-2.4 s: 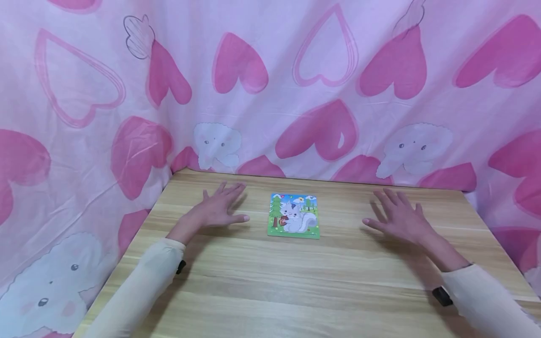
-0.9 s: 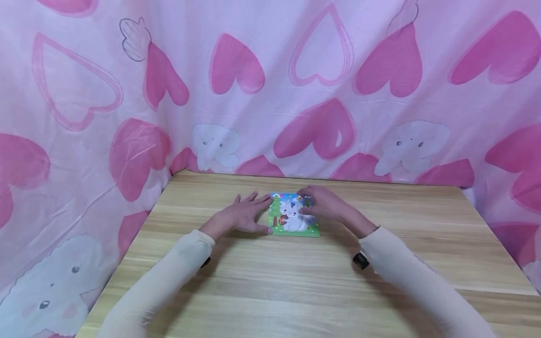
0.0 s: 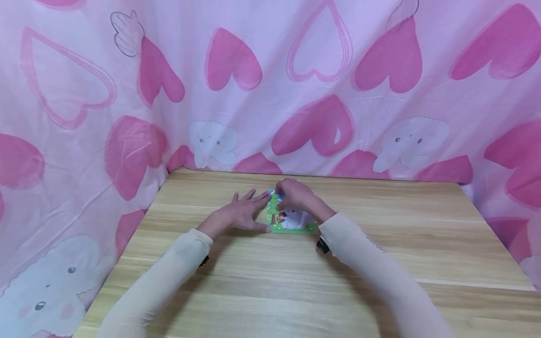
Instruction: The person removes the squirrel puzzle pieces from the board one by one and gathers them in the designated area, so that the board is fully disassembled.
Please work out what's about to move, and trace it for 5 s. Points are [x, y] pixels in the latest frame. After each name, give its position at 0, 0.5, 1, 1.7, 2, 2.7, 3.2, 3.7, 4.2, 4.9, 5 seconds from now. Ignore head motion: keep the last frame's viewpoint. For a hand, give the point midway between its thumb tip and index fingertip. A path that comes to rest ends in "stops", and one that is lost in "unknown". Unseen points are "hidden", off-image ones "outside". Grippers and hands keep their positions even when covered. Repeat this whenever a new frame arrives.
puzzle piece with treetop and cloud: [277, 201] [278, 200] [277, 199] [277, 199] [283, 196] [327, 203] stops
right hand: [277, 202] [277, 204] [277, 202] [280, 199] [287, 197] [331, 203] [331, 201] [301, 201] [291, 204] [293, 200] [293, 200]

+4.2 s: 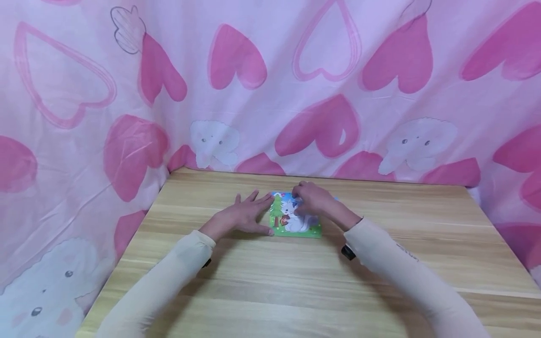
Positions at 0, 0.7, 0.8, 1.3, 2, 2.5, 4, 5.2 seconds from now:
puzzle piece with blue sky and squirrel ear: [293, 201] [294, 199] [294, 198] [293, 199] [321, 196] [350, 202] hidden hidden
right hand: [295, 206] [297, 202] [297, 202] [296, 201] [325, 199] [355, 205] [309, 205] [311, 202]

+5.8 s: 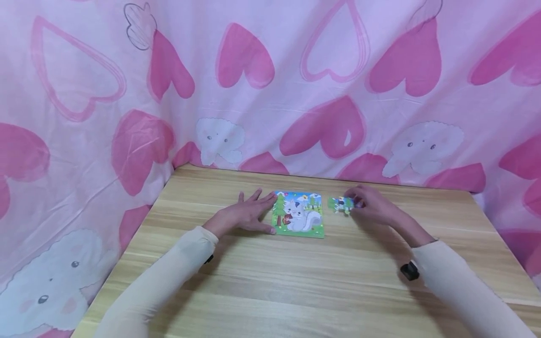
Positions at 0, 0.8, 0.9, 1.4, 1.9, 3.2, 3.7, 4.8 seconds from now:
puzzle piece with sun and small trees: [347, 204] [374, 209] stops
puzzle piece with tree and squirrel cheek: [286, 214] [286, 214] [286, 214] [286, 214] [286, 214] [284, 210] [285, 209] [325, 217]
right hand: [351, 205] [378, 211] [378, 211] [343, 203] [298, 209] [284, 213] [285, 212] [324, 220]

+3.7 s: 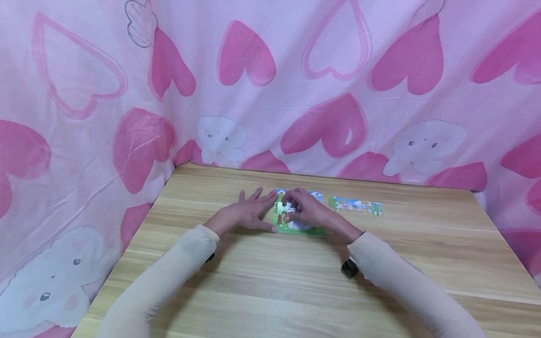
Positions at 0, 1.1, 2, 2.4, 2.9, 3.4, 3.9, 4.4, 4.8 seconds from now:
puzzle piece with tree and squirrel cheek: [286, 207] [326, 216] [338, 220] hidden hidden hidden hidden hidden hidden
puzzle piece with squirrel face: [299, 212] [299, 212] [299, 212] [299, 212] [299, 212] [300, 211] [299, 210] [300, 210] [311, 209]
right hand: [286, 210] [325, 219] [338, 222] [316, 217] [301, 214] [300, 210] [301, 209] [303, 209] [312, 209]

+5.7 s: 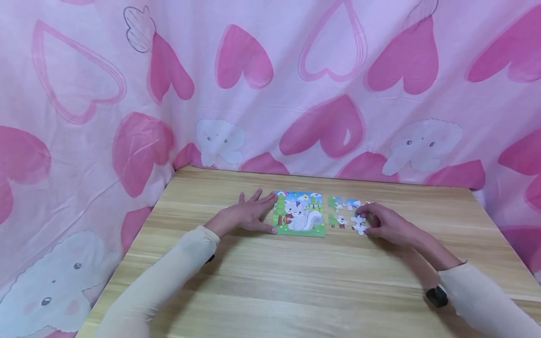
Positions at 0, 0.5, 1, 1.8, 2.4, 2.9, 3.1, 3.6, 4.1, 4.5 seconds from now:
puzzle piece with squirrel tail: [314, 214] [314, 214] [314, 214] [312, 213] [311, 212] [328, 207] [341, 212] [382, 222] [380, 226] [380, 227]
right hand: [363, 223] [357, 217] [319, 216] [312, 214] [313, 212] [330, 209] [344, 212] [386, 223] [384, 228] [355, 222]

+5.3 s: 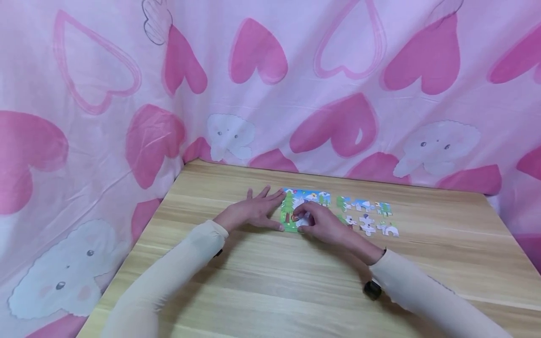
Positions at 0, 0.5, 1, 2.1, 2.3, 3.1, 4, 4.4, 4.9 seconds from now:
puzzle piece with tree trunk and acorn: [291, 222] [291, 222] [291, 222] [291, 219] [292, 217] [352, 238] [350, 251] stops
right hand: [296, 223] [294, 220] [294, 219] [293, 220] [293, 218] [357, 239] [317, 224] [305, 224] [305, 223]

